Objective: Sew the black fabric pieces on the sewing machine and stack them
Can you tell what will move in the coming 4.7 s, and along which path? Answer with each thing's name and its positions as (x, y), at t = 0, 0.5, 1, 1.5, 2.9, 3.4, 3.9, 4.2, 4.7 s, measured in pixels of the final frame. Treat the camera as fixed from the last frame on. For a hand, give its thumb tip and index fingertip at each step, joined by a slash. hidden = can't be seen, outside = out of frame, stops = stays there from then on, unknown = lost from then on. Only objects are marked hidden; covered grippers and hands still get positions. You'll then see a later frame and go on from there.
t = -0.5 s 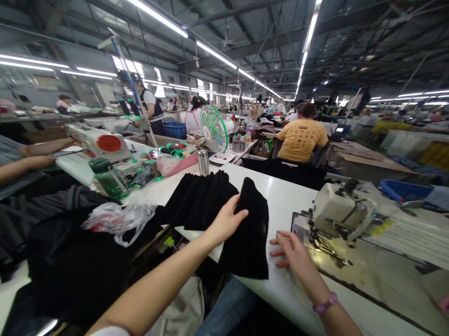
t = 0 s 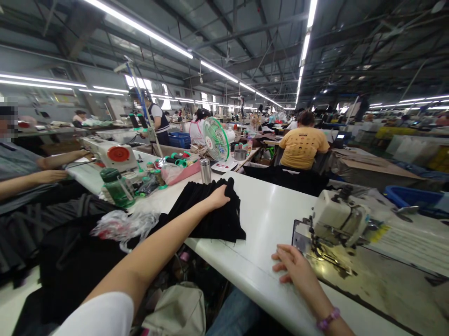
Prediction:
stack of black fabric pieces: (200, 205) (200, 205) (200, 205) (200, 205) (208, 209) stops
left hand: (235, 194)/(233, 189) (226, 207)/(227, 189) (219, 215)/(219, 195) (214, 226)/(221, 209) (186, 209)/(193, 204) (182, 212)/(172, 205) (188, 220)/(179, 209) (180, 219)/(177, 207) (178, 216)/(172, 205)
right hand: (275, 248)/(278, 248) (269, 247)/(272, 248) (222, 197)/(224, 201) (216, 194)/(221, 192) (196, 204)/(202, 200) (197, 205)/(203, 200) (197, 202)/(203, 197) (190, 208)/(198, 202) (186, 217)/(198, 199)

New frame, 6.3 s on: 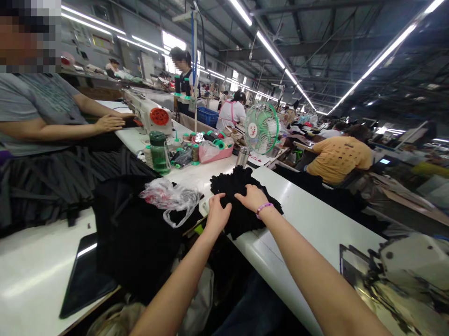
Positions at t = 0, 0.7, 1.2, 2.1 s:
stack of black fabric pieces: (243, 198) (247, 199) (250, 202) (223, 174)
crumpled white and red plastic bag: (170, 198) (170, 198) (160, 198) (111, 214)
large black cloth: (137, 233) (137, 233) (133, 234) (63, 250)
right hand: (236, 195)/(245, 189) (225, 211)/(238, 190) (233, 213)/(240, 193) (215, 164)/(218, 162)

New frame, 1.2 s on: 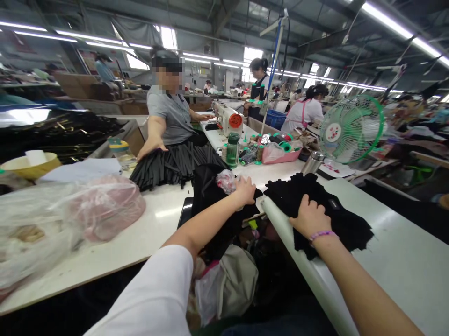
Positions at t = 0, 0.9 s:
stack of black fabric pieces: (317, 210) (289, 172)
crumpled white and red plastic bag: (230, 182) (201, 184)
large black cloth: (214, 201) (181, 197)
left hand: (257, 196)/(255, 186) (210, 200)/(218, 193)
right hand: (293, 216)/(305, 196) (282, 161)/(285, 159)

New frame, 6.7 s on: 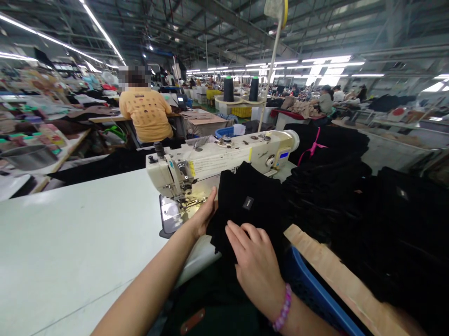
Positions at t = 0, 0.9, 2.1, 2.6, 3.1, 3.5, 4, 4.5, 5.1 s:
stack of labelled black fabric pieces: (251, 205) (249, 206) (242, 205) stops
black fabric piece with label: (249, 207) (249, 208) (184, 243) (134, 292) (113, 281) (133, 261) (146, 263) (143, 266) (142, 263)
left hand: (226, 189)/(238, 201) (244, 212)/(248, 218) (172, 233)/(174, 234) (129, 269)/(132, 237) (89, 225)/(99, 231) (90, 221)/(96, 223) (99, 242)/(104, 241) (82, 247)/(95, 239) (64, 256)/(54, 232)
right hand: (238, 248)/(224, 229) (281, 227)/(268, 214) (203, 232)/(202, 215) (135, 251)/(127, 252) (140, 247)/(161, 248) (165, 222)/(171, 224) (178, 219)/(182, 212) (173, 225)/(180, 215) (153, 229)/(149, 231)

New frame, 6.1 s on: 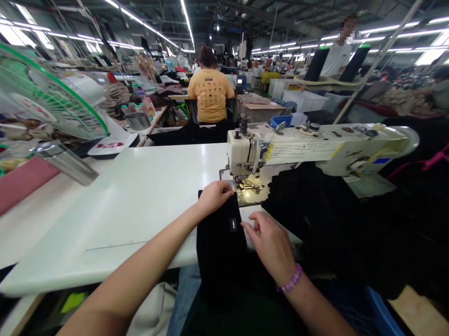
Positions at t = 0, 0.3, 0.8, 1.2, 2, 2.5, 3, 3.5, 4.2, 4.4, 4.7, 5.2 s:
black fabric piece with label: (222, 238) (226, 226) (229, 217) (228, 216) (225, 228) (214, 230) (208, 232) (223, 232) (232, 227) (235, 226) (236, 222) (233, 212)
left hand: (231, 192)/(231, 195) (232, 188)/(232, 193) (233, 184)/(232, 190) (234, 183)/(233, 189) (205, 244)/(207, 240) (209, 271)/(211, 276) (209, 275)/(214, 276) (205, 265)/(217, 284) (202, 266)/(207, 274) (231, 265)/(230, 254) (254, 255)/(255, 250) (252, 241)/(257, 226)
right hand: (241, 225)/(244, 224) (238, 216)/(233, 208) (238, 211)/(234, 204) (238, 210)/(233, 203) (249, 246)/(231, 233) (223, 266)/(212, 264) (221, 268)/(209, 265) (254, 247)/(248, 231) (256, 243)/(258, 256) (259, 244)/(258, 256) (262, 245)/(260, 253) (262, 248)/(254, 249)

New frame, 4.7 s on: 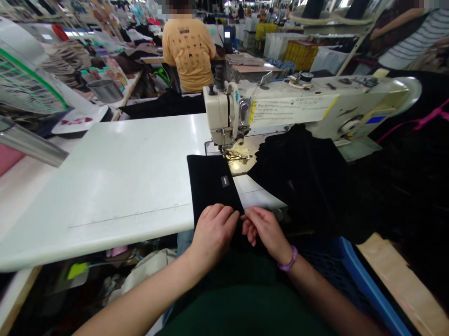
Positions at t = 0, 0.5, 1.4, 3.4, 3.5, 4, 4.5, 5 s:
black fabric piece with label: (214, 191) (211, 184) (206, 164) (127, 154) (120, 169) stops
black fabric piece with label: hidden hidden hidden (320, 167) (327, 162) (235, 184) (230, 181) (225, 189)
left hand: (236, 221)/(239, 216) (234, 209)/(240, 195) (226, 190)/(232, 186) (178, 159)/(173, 162) (198, 167)/(198, 167) (216, 159)/(238, 167) (227, 190)/(233, 152) (216, 173)/(220, 139)
right hand: (244, 212)/(243, 218) (243, 214)/(236, 215) (233, 185)/(225, 183) (354, 162)/(349, 167) (363, 164)/(359, 166) (287, 216)/(278, 210) (212, 195)/(229, 168) (226, 163)/(224, 158)

